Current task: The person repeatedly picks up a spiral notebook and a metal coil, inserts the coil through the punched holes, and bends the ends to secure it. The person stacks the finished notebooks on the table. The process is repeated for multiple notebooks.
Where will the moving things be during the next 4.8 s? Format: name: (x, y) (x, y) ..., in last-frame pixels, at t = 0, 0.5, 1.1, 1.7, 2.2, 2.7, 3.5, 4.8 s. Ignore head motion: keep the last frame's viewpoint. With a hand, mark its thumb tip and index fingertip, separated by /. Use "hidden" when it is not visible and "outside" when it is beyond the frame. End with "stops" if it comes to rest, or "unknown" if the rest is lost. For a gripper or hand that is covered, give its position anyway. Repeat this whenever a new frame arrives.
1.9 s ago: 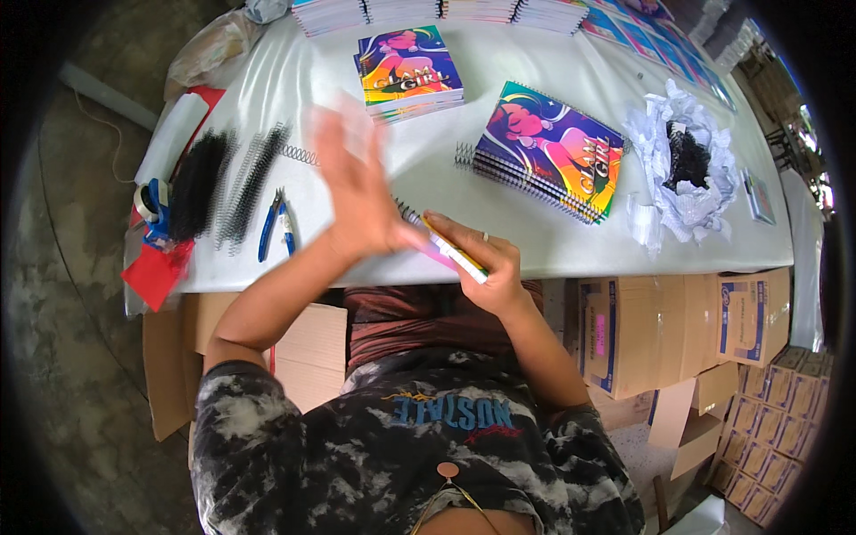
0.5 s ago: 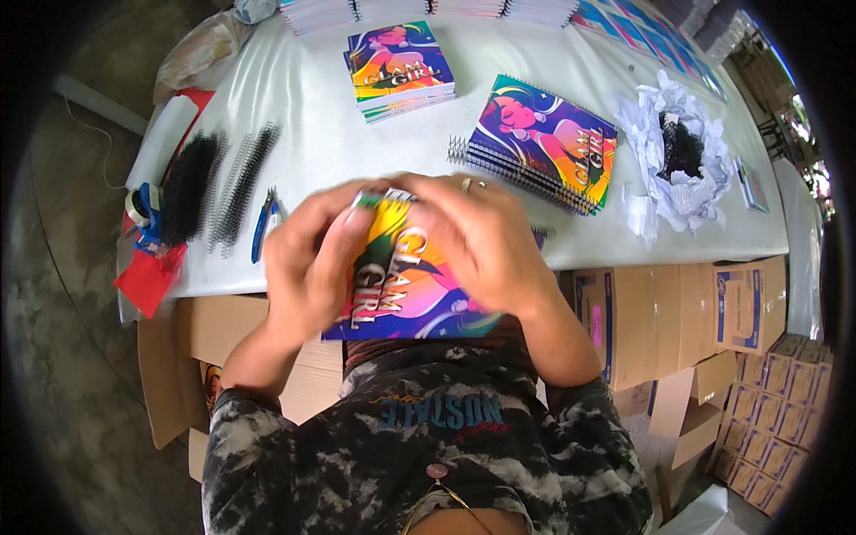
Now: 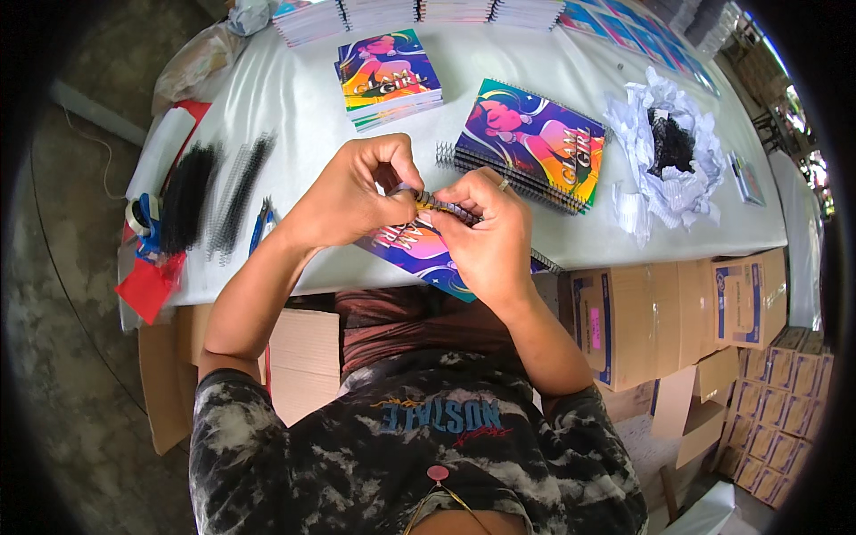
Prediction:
Glam Girl notebook: (428, 247) (542, 131) (538, 130) (533, 123) stops
Glam Girl notebook: (388, 68) (388, 68) (388, 68) (391, 73) (388, 68) (379, 60) (417, 213) (414, 207)
black spiral coil: (468, 218) (562, 99) (558, 96) (546, 86) stops
left hand: (406, 202)/(414, 191) (482, 89)/(465, 81) (458, 124)/(460, 116) (380, 108)/(382, 95) (381, 114)/(387, 84) (362, 106)/(369, 89) (320, 199)/(316, 178) (323, 163)/(323, 150)
right hand: (430, 215)/(448, 201) (606, 176)/(609, 160) (591, 167)/(596, 161) (600, 170)/(632, 169) (595, 175)/(627, 170) (565, 175)/(619, 164) (457, 224)/(452, 202) (463, 213)/(455, 192)

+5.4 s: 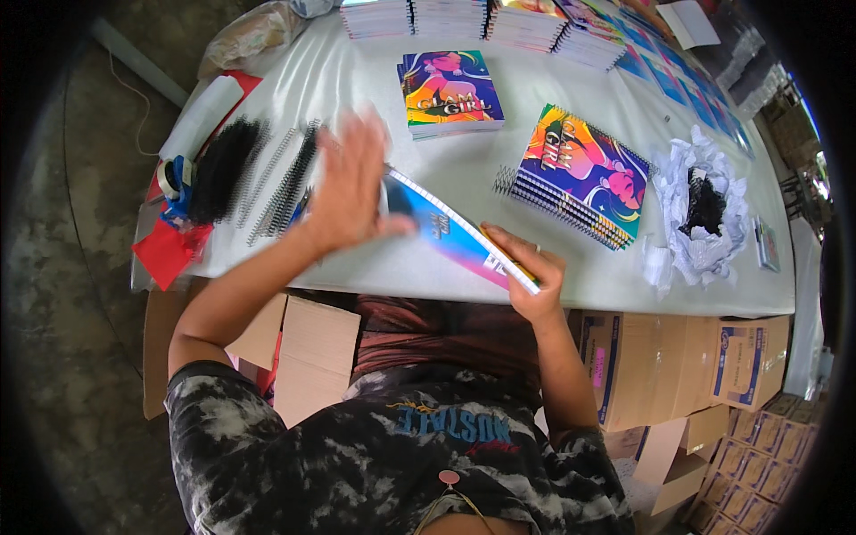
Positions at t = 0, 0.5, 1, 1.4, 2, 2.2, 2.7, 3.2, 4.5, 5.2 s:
Glam Girl notebook: (455, 233) (427, 241) (450, 249) (444, 262) (441, 256) (437, 233) (421, 222) (479, 208) (475, 276) (601, 163)
black spiral coil: (334, 167) (331, 178) (356, 174) (371, 203) (383, 207) (407, 193) (408, 192) (457, 179) (520, 260) (591, 198)
left hand: (412, 236)/(398, 158) (390, 232)/(294, 145) (426, 303)/(406, 217) (454, 284)/(411, 182) (465, 304)/(428, 194) (460, 331)/(465, 249) (466, 332)/(475, 259) (496, 321)/(474, 222) (451, 232)/(451, 217) (537, 148)/(528, 146)
right hand: (500, 254)/(495, 230) (472, 278)/(470, 254) (479, 274)/(479, 250) (478, 274)/(471, 250) (467, 273)/(457, 245) (474, 263)/(469, 234) (466, 266)/(460, 228) (454, 280)/(481, 206) (462, 248)/(473, 233) (623, 225)/(635, 214)

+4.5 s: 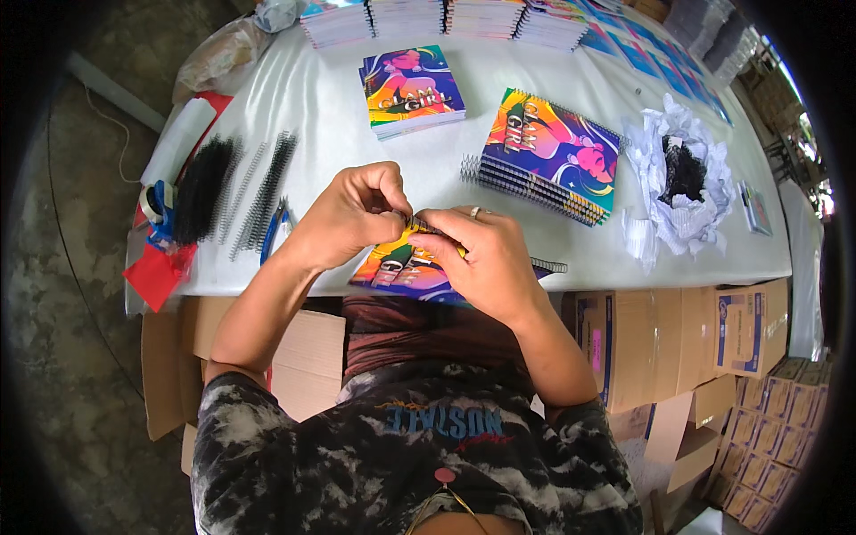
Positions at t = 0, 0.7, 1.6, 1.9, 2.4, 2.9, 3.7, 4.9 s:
Glam Girl notebook: (425, 265) (561, 139) (549, 143) stops
Glam Girl notebook: (413, 84) (413, 84) (408, 84) (377, 193) (424, 221) (432, 218) (431, 213) (437, 218)
black spiral coil: (475, 245) (555, 175) (529, 174) stops
black spiral coil: hidden hidden hidden hidden (229, 193) (236, 180) (293, 220) (293, 208)
left hand: (406, 226)/(403, 211) (496, 133)/(487, 133) (410, 126)/(411, 104) (386, 248)/(391, 244) (379, 230)/(379, 211) (257, 153)/(247, 154) (342, 159)/(342, 195) (343, 137)/(336, 178)
right hand: (419, 240)/(428, 224) (595, 199)/(607, 186) (597, 210)/(619, 200) (470, 271)/(486, 236) (466, 242)/(465, 225) (480, 229)/(476, 205) (484, 229)/(477, 206) (491, 233)/(482, 212)

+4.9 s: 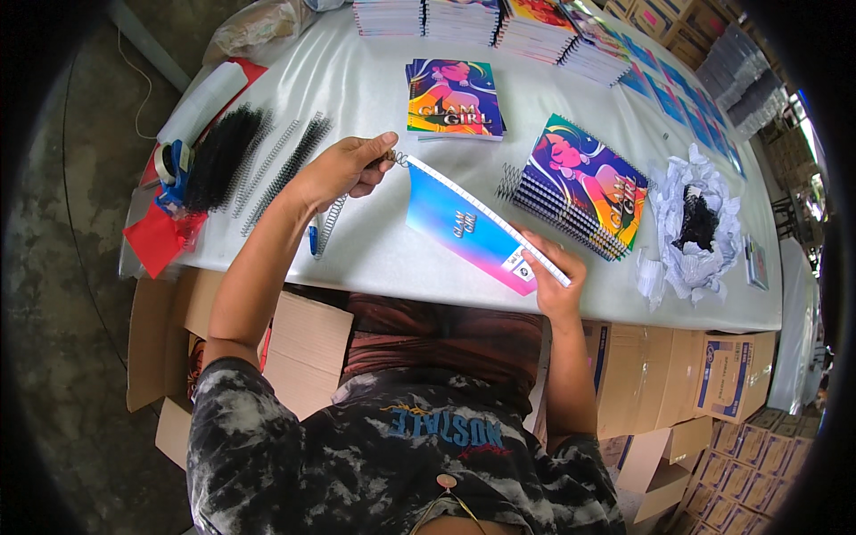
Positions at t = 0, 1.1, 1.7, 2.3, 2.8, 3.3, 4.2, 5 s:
Glam Girl notebook: (477, 230) (473, 235) (466, 242) (465, 242) (469, 239) (441, 255) (448, 261) (448, 256)
black spiral coil: (341, 194) (339, 167) (340, 171) (338, 172) (336, 168) (338, 186) (379, 190) (407, 195)
left hand: (397, 131)/(381, 170) (401, 175)/(405, 154) (399, 191)/(401, 172) (396, 192)/(398, 176) (391, 186)/(402, 152) (412, 256)/(374, 154) (439, 304)/(419, 202) (473, 267)/(454, 175)
right hand: (524, 253)/(521, 232) (514, 261)/(509, 238) (509, 266)/(503, 241) (506, 266)/(501, 242) (510, 261)/(503, 237) (488, 275)/(478, 256) (480, 277)/(476, 256) (477, 267)/(473, 237)

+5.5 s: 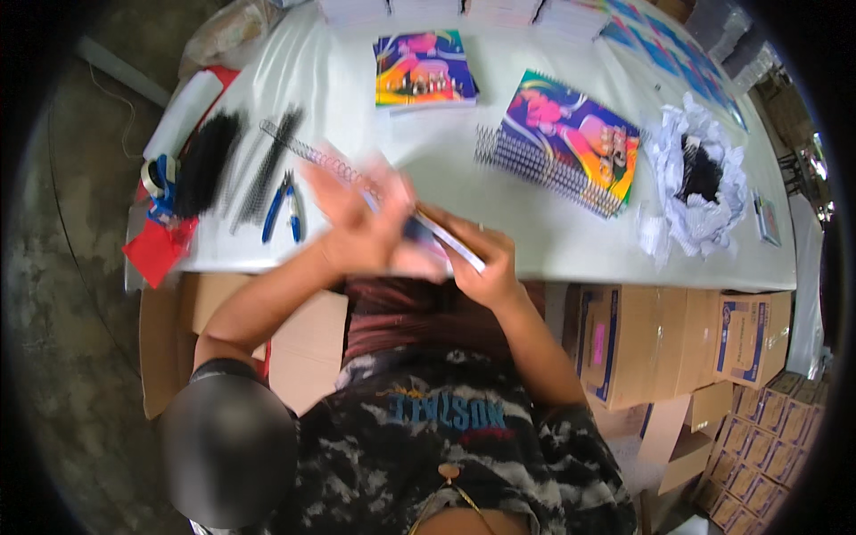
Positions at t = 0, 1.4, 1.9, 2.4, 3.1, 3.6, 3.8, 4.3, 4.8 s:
Glam Girl notebook: (415, 227) (391, 191) (445, 247) (489, 223) (582, 131) (574, 126) stops
Glam Girl notebook: (424, 68) (424, 68) (424, 68) (424, 68) (424, 68) (420, 78) (419, 142) (417, 164) (414, 163)
black spiral coil: (337, 166) (395, 164) (506, 203) (544, 208) (603, 100) (592, 92) stops
left hand: (432, 282)/(397, 176) (474, 307)/(460, 200) (422, 175)/(433, 162) (463, 181)/(465, 173) (511, 95)/(497, 116) (392, 123)/(412, 97) (401, 200)/(414, 181) (401, 223)/(410, 201) (394, 192)/(395, 193)
right hand: (442, 237)/(427, 206) (422, 238)/(429, 184) (459, 184)/(461, 185) (502, 195)/(525, 176) (612, 175)/(627, 177) (618, 186)/(652, 188) (452, 251)/(461, 201) (499, 198)/(509, 157) (466, 229)/(487, 195)

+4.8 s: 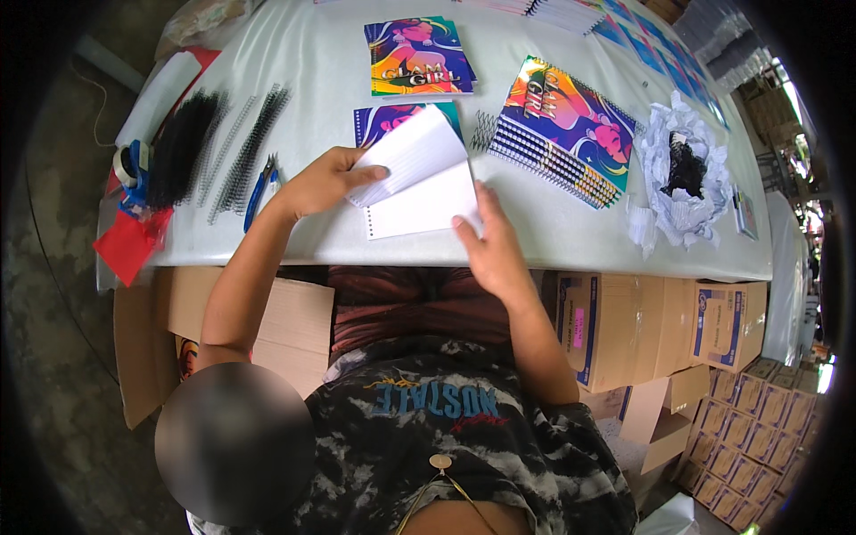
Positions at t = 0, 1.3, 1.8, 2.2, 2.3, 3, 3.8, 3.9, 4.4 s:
Glam Girl notebook: (408, 147) (382, 128) (404, 147) (433, 163) (442, 169) (440, 159) stops
Glam Girl notebook: (421, 203) (412, 178) (409, 167) stops
black spiral coil: hidden hidden hidden hidden (234, 153) (231, 152) (256, 112) (258, 112) (257, 105)
left hand: (387, 177)/(386, 178) (345, 152)/(361, 150) (376, 214)/(380, 167) (364, 169)/(353, 126) (379, 175)/(371, 145) (269, 132)/(253, 126) (343, 107)/(339, 110) (342, 104)/(335, 122) (356, 96)/(340, 116)
right hand: (461, 216)/(482, 181) (394, 236)/(368, 216) (401, 190)/(379, 168) (500, 166)/(513, 152) (496, 180)/(508, 166) (488, 174)/(490, 144) (492, 171)/(492, 145) (493, 168)/(492, 144) (494, 176)/(490, 151)

